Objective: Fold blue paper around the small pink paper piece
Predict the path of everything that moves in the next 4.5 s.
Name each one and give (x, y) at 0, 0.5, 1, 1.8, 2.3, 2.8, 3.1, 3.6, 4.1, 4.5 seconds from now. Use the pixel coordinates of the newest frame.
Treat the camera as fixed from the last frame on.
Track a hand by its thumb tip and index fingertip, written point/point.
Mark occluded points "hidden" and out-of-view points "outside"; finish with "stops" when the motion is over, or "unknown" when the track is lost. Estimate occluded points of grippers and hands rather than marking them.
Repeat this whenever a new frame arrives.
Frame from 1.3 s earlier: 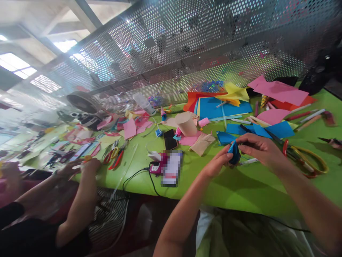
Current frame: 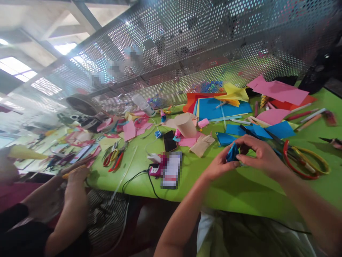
folded blue paper with pink base: (232, 153) (233, 154) (233, 154) (234, 156) (233, 156) (234, 155) (233, 155) (231, 153) (230, 149) (228, 148)
left hand: (241, 164)/(241, 145) (237, 161)/(241, 147) (239, 162)/(242, 148) (239, 164)/(238, 160) (238, 163)/(237, 159) (238, 163)/(237, 158) (237, 162)/(236, 158) (228, 154)/(237, 149) (224, 149)/(236, 148) (222, 141)/(229, 154)
right hand: (236, 155)/(233, 149) (238, 154)/(233, 151) (240, 154)/(234, 150) (240, 151)/(238, 153) (239, 152)/(237, 154) (239, 150)/(237, 153) (240, 152)/(236, 153) (235, 160)/(231, 147) (233, 157)/(231, 143) (230, 159)/(228, 143)

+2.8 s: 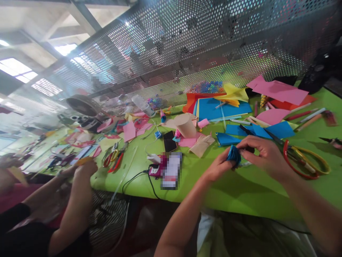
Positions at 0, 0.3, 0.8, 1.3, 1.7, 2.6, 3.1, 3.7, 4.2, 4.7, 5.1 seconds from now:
folded blue paper with pink base: (234, 156) (233, 155) (231, 153) (230, 149) (228, 148) (233, 141) (235, 142) (234, 143) (234, 145) (238, 142) (239, 141)
left hand: (238, 163)/(237, 159) (237, 163)/(236, 158) (228, 155)/(237, 149) (224, 149)/(236, 148) (222, 142)/(229, 154) (224, 134)/(237, 150) unknown
right hand: (239, 150)/(236, 154) (239, 152)/(236, 153) (234, 160)/(231, 148) (233, 158)/(231, 143) (230, 159)/(228, 143) (237, 148)/(236, 135) (236, 150)/(237, 137) (236, 151)/(237, 137) (238, 144)/(237, 136) (235, 148)/(237, 138) (236, 146)/(239, 141)

